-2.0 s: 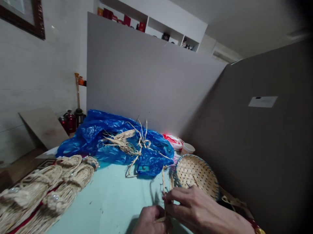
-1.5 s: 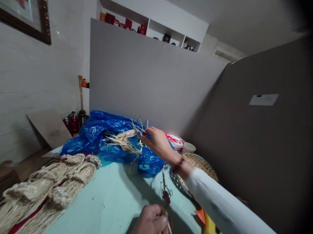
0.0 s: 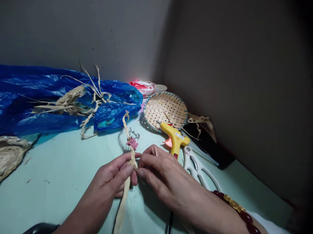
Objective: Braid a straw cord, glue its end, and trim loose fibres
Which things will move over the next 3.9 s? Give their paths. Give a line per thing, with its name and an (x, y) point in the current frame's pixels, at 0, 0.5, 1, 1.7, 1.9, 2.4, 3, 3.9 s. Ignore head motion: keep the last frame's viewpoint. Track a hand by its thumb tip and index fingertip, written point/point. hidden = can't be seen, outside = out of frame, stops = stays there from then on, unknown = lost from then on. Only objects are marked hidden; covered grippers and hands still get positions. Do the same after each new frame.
braided straw cord with pink clip: (133, 157) (133, 159) (131, 159) (126, 159) (126, 161) (123, 161) (126, 164) (125, 160)
left hand: (137, 162)/(139, 157) (139, 165)/(142, 158) (138, 165)/(134, 157) (133, 166)/(129, 174) (130, 167)/(127, 179) (125, 168)/(126, 176) (128, 175)/(130, 197) (118, 200)/(127, 173)
right hand: (142, 170)/(141, 181) (139, 168)/(137, 171) (139, 166)/(144, 175) (134, 165)/(132, 178) (131, 166)/(130, 177) (128, 166)/(129, 174) (130, 167)/(132, 175) (127, 169)/(125, 173)

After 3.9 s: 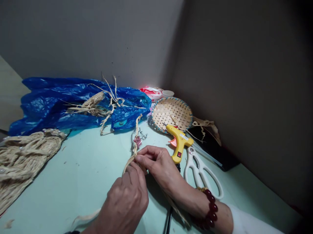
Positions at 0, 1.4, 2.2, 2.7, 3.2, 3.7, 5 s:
braided straw cord with pink clip: (135, 152) (141, 152) (141, 150) (137, 153) (137, 154) (139, 154) (142, 153)
left hand: (130, 182)/(137, 164) (144, 154)/(141, 164) (144, 161)/(145, 161) (144, 157)/(144, 158) (146, 160)/(140, 156) (139, 158)/(140, 155) (133, 174)/(137, 168)
right hand: (137, 158)/(136, 162) (146, 159)/(145, 167) (144, 171)/(137, 172) (145, 149)/(143, 151) (138, 159)/(141, 168) (141, 159)/(141, 166) (144, 160)/(144, 169)

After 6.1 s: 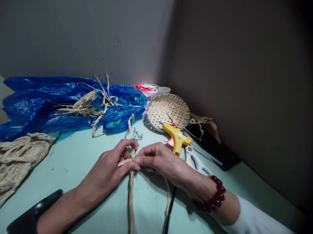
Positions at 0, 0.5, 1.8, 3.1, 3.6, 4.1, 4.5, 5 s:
left hand: (139, 161)/(136, 148) (134, 164)/(130, 147) (135, 164)/(130, 164) (144, 162)/(140, 164) (138, 166)/(132, 176) (134, 163)/(127, 177) (137, 167)/(133, 178) (132, 172)/(127, 193)
right hand: (134, 162)/(138, 169) (132, 165)/(135, 174) (132, 164)/(131, 174) (141, 163)/(133, 172) (147, 172)/(147, 182) (133, 199)/(130, 200) (133, 171)/(132, 184) (138, 169)/(148, 182)

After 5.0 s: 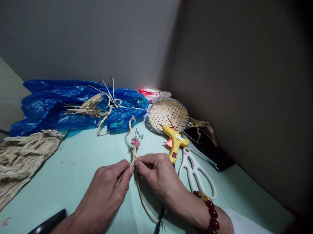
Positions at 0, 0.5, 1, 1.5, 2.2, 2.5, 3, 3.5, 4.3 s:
left hand: (133, 167)/(128, 185) (136, 185)/(139, 191) (137, 162)/(135, 167) (136, 166)/(130, 179) (137, 165)/(131, 178) (135, 165)/(129, 174) (134, 170)/(128, 189) (133, 186)/(139, 190) (138, 168)/(136, 173)
right hand: (139, 165)/(148, 176) (132, 163)/(135, 177) (139, 165)/(132, 178) (139, 168)/(142, 180) (135, 193)/(128, 185) (134, 170)/(137, 170) (136, 165)/(145, 180) (137, 169)/(146, 182) (142, 174)/(143, 188)

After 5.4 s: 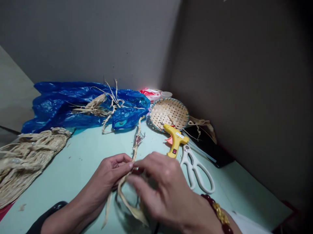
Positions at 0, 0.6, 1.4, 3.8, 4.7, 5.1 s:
left hand: (137, 164)/(135, 169) (137, 163)/(136, 158) (135, 174)/(134, 185) unknown
right hand: (129, 178)/(135, 175) (140, 163)/(138, 175) (141, 164)/(140, 170) (137, 168)/(135, 172) (140, 167)/(137, 174) (135, 168)/(134, 175)

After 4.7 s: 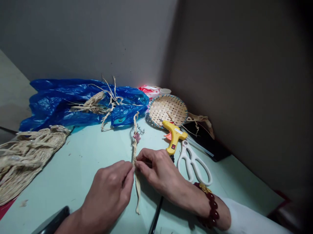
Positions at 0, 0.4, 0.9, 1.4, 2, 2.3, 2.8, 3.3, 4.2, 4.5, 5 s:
left hand: (133, 169)/(132, 183) (127, 182)/(137, 183) (139, 164)/(137, 162) (139, 160)/(136, 160) (136, 158)/(135, 156) (139, 161)/(136, 163) (140, 166)/(137, 178) (140, 165)/(133, 177) (139, 169)/(136, 182) (138, 172)/(135, 189) (133, 197)/(143, 201)
right hand: (140, 162)/(136, 168) (135, 163)/(134, 170) (138, 164)/(139, 167) (139, 164)/(138, 165) (139, 165)/(136, 164) (141, 164)/(138, 163) (143, 166)/(141, 167) (147, 175)/(152, 187) (138, 168)/(138, 176) (142, 167)/(139, 177) (138, 171)/(134, 178)

